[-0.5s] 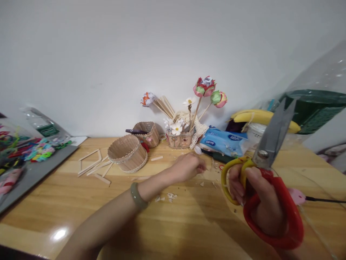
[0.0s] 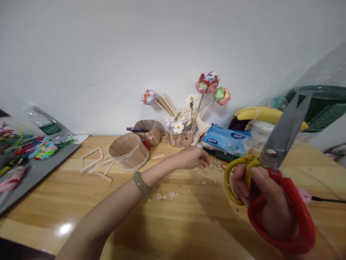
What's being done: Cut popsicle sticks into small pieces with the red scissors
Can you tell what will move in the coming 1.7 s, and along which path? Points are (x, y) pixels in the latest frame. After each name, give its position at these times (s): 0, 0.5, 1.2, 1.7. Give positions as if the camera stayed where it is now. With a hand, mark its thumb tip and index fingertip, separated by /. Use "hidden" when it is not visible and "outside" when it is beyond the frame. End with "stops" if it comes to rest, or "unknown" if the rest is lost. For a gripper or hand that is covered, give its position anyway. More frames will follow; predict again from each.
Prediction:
red and yellow handled scissors: (269, 163) (270, 162) (256, 164) (231, 171)
left hand: (205, 165)/(208, 166) (170, 151)/(175, 154) (161, 155)/(161, 157) (187, 148)/(182, 147)
right hand: (248, 164)/(241, 185) (252, 163)/(239, 181) (235, 167)/(235, 193) (218, 180)/(217, 187)

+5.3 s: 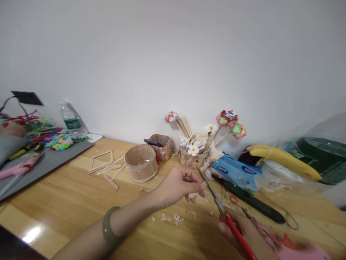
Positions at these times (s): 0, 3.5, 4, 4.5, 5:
red and yellow handled scissors: (223, 211) (221, 216) (229, 209) (239, 201) (260, 214)
short popsicle stick piece: (202, 186) (192, 177) (190, 176) (205, 183) (218, 208)
left hand: (209, 188)/(202, 191) (204, 185)/(201, 186) (202, 183)/(199, 184) (204, 183)/(205, 180) (220, 215)/(213, 210)
right hand: (212, 223)/(226, 233) (260, 224)/(232, 227) unknown

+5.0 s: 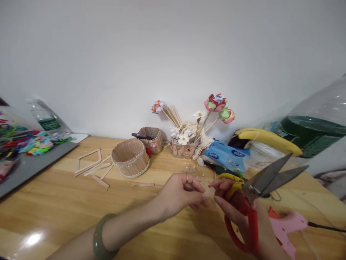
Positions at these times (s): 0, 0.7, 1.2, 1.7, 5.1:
red and yellow handled scissors: (249, 193) (241, 187) (219, 199) (217, 198) hidden
short popsicle stick piece: (209, 193) (201, 177) (195, 169) (194, 169) (197, 175)
left hand: (211, 199)/(204, 196) (206, 181)/(195, 179) (201, 169)/(195, 171) (199, 168)/(197, 169) (201, 175)/(200, 178)
right hand: (216, 194)/(222, 194) (221, 194)/(220, 203) (233, 205)/(225, 196) (204, 210)/(216, 220) unknown

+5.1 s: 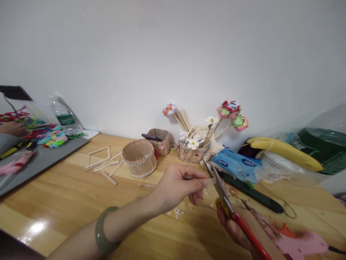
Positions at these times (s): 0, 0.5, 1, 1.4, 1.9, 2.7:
short popsicle stick piece: (209, 181) (206, 179) (204, 171) (207, 179) stops
left hand: (214, 182)/(212, 185) (205, 180)/(207, 181) (208, 174)/(200, 173) (213, 180)/(208, 184) (214, 180)/(206, 184) (215, 183)/(205, 186)

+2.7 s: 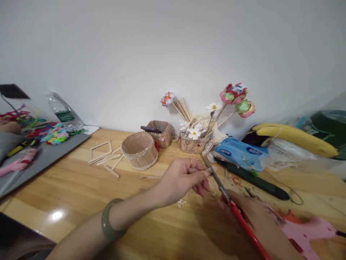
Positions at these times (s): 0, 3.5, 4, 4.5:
red and yellow handled scissors: (229, 200) (235, 195) (235, 187) (235, 179)
left hand: (218, 173)/(207, 177) (172, 163)/(176, 162) (180, 160)/(180, 163) (197, 166)/(198, 170)
right hand: (216, 200)/(226, 214) (245, 198)/(235, 222) unknown

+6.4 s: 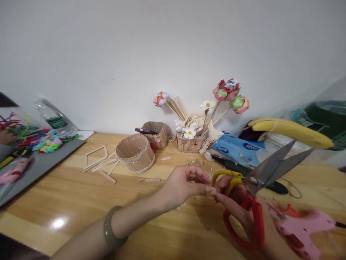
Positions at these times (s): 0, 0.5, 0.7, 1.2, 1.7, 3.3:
red and yellow handled scissors: (251, 185) (249, 177) (248, 173) (230, 180) (241, 174) (216, 193)
short popsicle stick piece: (212, 191) (216, 197) (208, 187) (207, 190) (211, 182) (202, 165)
left hand: (220, 193)/(209, 184) (221, 200)/(215, 190) (211, 191)/(211, 180) (206, 192)/(210, 183) (207, 185)/(205, 177) (203, 164)/(199, 165)
right hand: (213, 189)/(218, 192) (220, 196)/(221, 195) (216, 186)/(222, 186) (205, 189)/(215, 194) (214, 179)/(221, 183) (216, 198)/(214, 204)

